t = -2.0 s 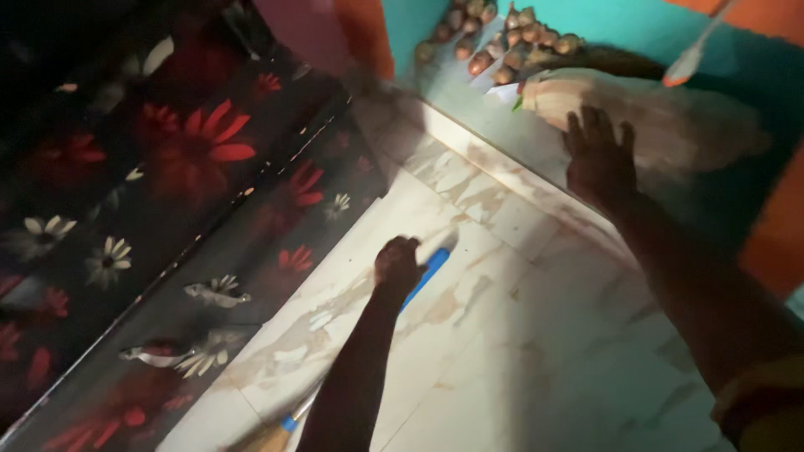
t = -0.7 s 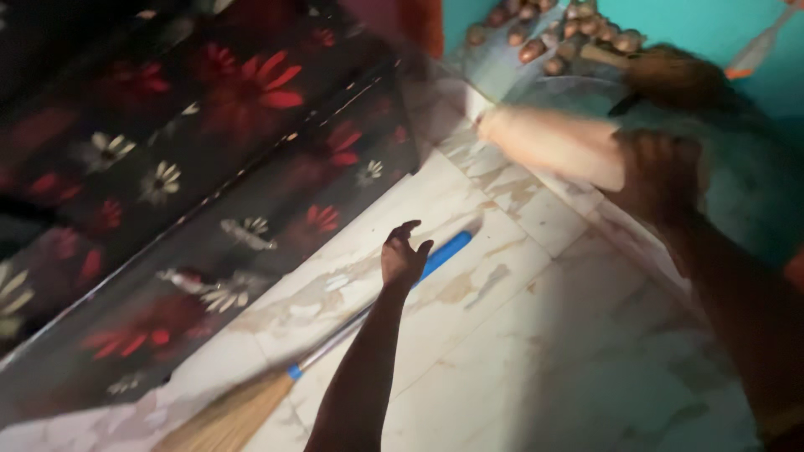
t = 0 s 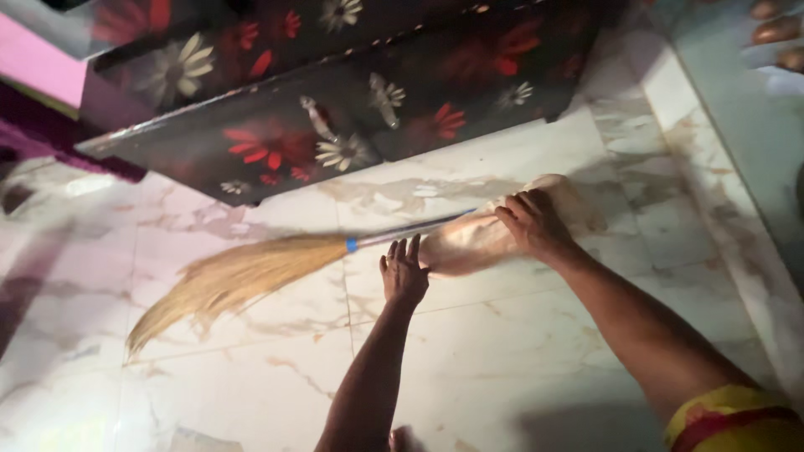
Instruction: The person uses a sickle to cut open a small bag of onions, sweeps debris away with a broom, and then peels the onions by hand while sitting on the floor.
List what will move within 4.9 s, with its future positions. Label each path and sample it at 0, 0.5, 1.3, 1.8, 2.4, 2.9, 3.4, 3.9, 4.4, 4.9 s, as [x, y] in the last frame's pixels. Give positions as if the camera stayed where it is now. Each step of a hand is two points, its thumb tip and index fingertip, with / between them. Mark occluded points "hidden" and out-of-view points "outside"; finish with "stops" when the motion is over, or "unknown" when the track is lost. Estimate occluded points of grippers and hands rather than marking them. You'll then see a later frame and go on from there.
peach striped cloth bag: [490, 235] [478, 239] [482, 235] [459, 254] [386, 285] stops
sickle with wooden handle: hidden hidden outside [684, 258] [528, 268] [487, 270] [490, 240] stops
stick wound with brown twine: outside outside outside outside outside outside outside outside outside [795, 165]
left hand: [430, 272]/[417, 233] [450, 274]/[437, 228] [513, 249]/[517, 196] [478, 281]/[500, 227] [417, 251]/[415, 250] [468, 242]/[470, 234] [566, 258]/[570, 214] [566, 237]/[590, 213] [570, 241]/[587, 219] [570, 239]/[584, 219]
right hand: [507, 223]/[498, 213] [508, 233]/[494, 221] [766, 252]/outside [681, 276]/[676, 244] [528, 272]/[510, 254] [513, 291]/[496, 266] [704, 258]/[706, 235] [772, 215]/outside outside [749, 187]/outside

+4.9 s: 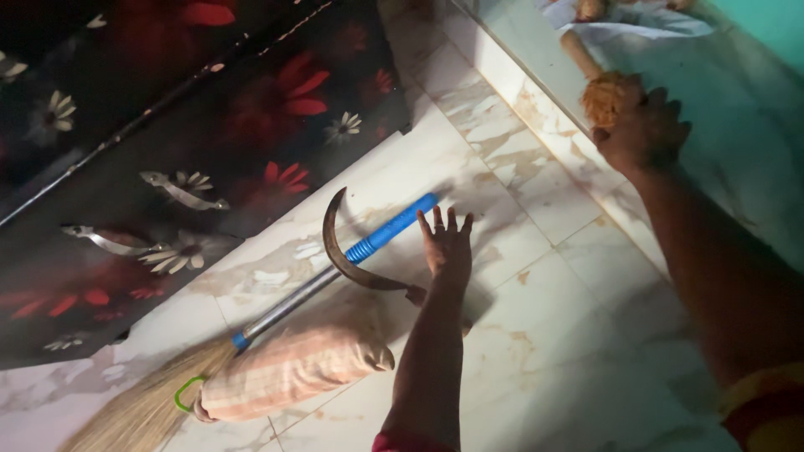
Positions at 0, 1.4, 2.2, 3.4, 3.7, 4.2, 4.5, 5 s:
stick wound with brown twine: [622, 107] [388, 304] stops
white scribbled paper: [628, 21] [628, 21] [627, 19] [576, 122] [545, 164] [503, 237] [504, 239] [529, 246]
pile of small onions: [616, 6] [616, 6] [596, 11] [580, 94] [550, 147] [516, 224] [488, 240] [488, 240]
left hand: [463, 240]/[470, 213] [488, 266]/[481, 204] [491, 261]/[487, 203] [473, 268]/[465, 228] [464, 256]/[452, 233] [459, 268]/[430, 237] [438, 278]/[424, 250] [431, 285]/[426, 259]
right hand: [598, 133]/[643, 75] [577, 143]/[581, 112] [594, 94]/[604, 37] [543, 200]/[546, 170] [517, 247]/[516, 224] [469, 323]/[455, 300] [477, 309]/[459, 298] [553, 256]/[587, 227]

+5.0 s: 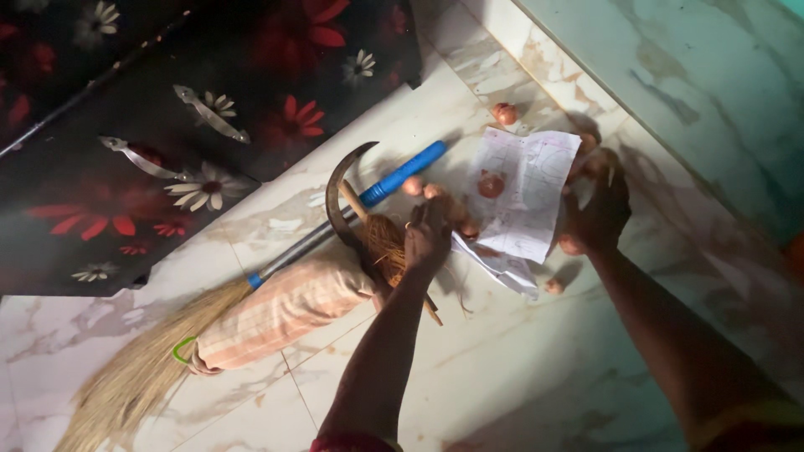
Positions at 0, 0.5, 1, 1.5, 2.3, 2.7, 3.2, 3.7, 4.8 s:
left hand: [448, 226]/[443, 201] [470, 203]/[456, 176] [498, 155]/[484, 127] [531, 154]/[478, 112] [493, 129]/[486, 116] [499, 126]/[491, 110] [499, 127]/[489, 112] [496, 128]/[487, 116] [542, 10]/outside
right hand: [566, 193]/[599, 162] [550, 169]/[565, 134] [612, 102]/[621, 70] [611, 100]/[618, 67] [617, 28]/outside outside outside [529, 123]/[519, 115] outside

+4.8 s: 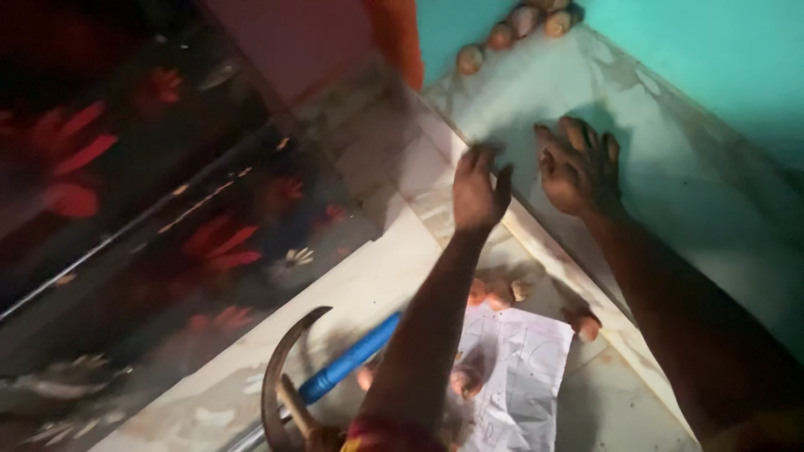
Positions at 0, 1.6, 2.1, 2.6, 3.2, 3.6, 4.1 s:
left hand: [504, 168]/[496, 147] [536, 59]/[509, 21] [532, 64]/[513, 45] [538, 78]/[506, 30] [526, 162]/[522, 145] [500, 339]/[493, 321] [467, 364]/[463, 337]
right hand: [545, 154]/[541, 123] [499, 53]/[519, 34] unknown

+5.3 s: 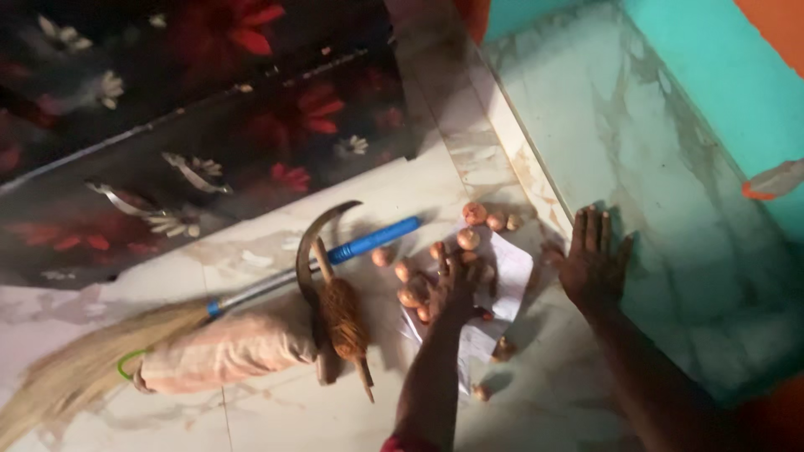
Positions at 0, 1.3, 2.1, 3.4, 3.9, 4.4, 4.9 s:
stick wound with brown twine: [343, 319] [343, 319] [343, 319] [296, 357] [251, 441] outside outside
grass broom with blue handle: [216, 308] [216, 308] [214, 294] [192, 312] [211, 312] [152, 269] [45, 260]
left hand: [490, 320]/[483, 259] [482, 313]/[466, 264] [307, 252]/[306, 245] [280, 260]/[278, 252] [307, 255]/[315, 248] [288, 254]/[292, 241] [242, 236]/[247, 224]
right hand: [544, 255]/[582, 212] [546, 292]/[569, 252] [355, 323]/[347, 296] [350, 372]/[322, 354] [354, 379]/[354, 349] [390, 370]/[390, 347] [377, 376]/[377, 357]

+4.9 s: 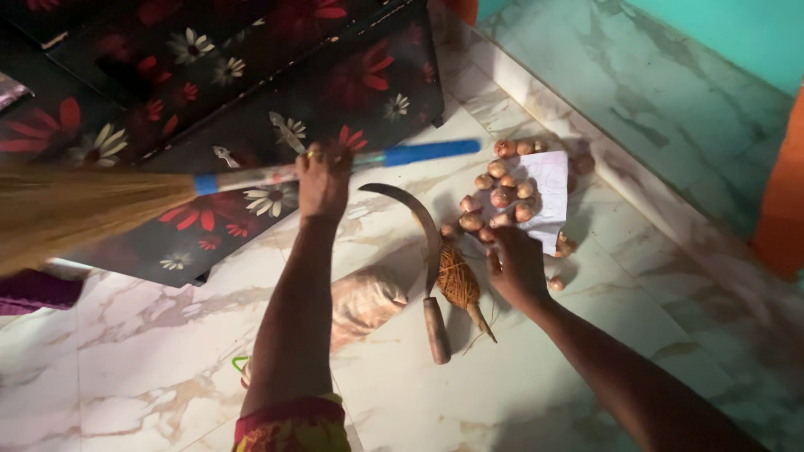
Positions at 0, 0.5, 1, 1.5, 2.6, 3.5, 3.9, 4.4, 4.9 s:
grass broom with blue handle: [207, 183] [382, 161] [470, 107] [518, 115] [579, 135] [586, 94] [592, 83] [611, 106] [661, 98]
left hand: [345, 165]/[349, 153] [503, 209]/[516, 195] [524, 177]/[471, 142] [531, 145]/[523, 143] [544, 192]/[538, 174] [533, 175]/[527, 160] [532, 177]/[528, 164] [535, 182]/[532, 168] [530, 182]/[528, 172]
right hand: [490, 251]/[488, 230] [524, 207]/[527, 193] [517, 235]/[532, 232] [539, 173]/[554, 136] [591, 197]/[609, 165] [612, 159]/[633, 118] [609, 148]/[632, 110] [632, 164]/[646, 127] [666, 164]/[690, 130]

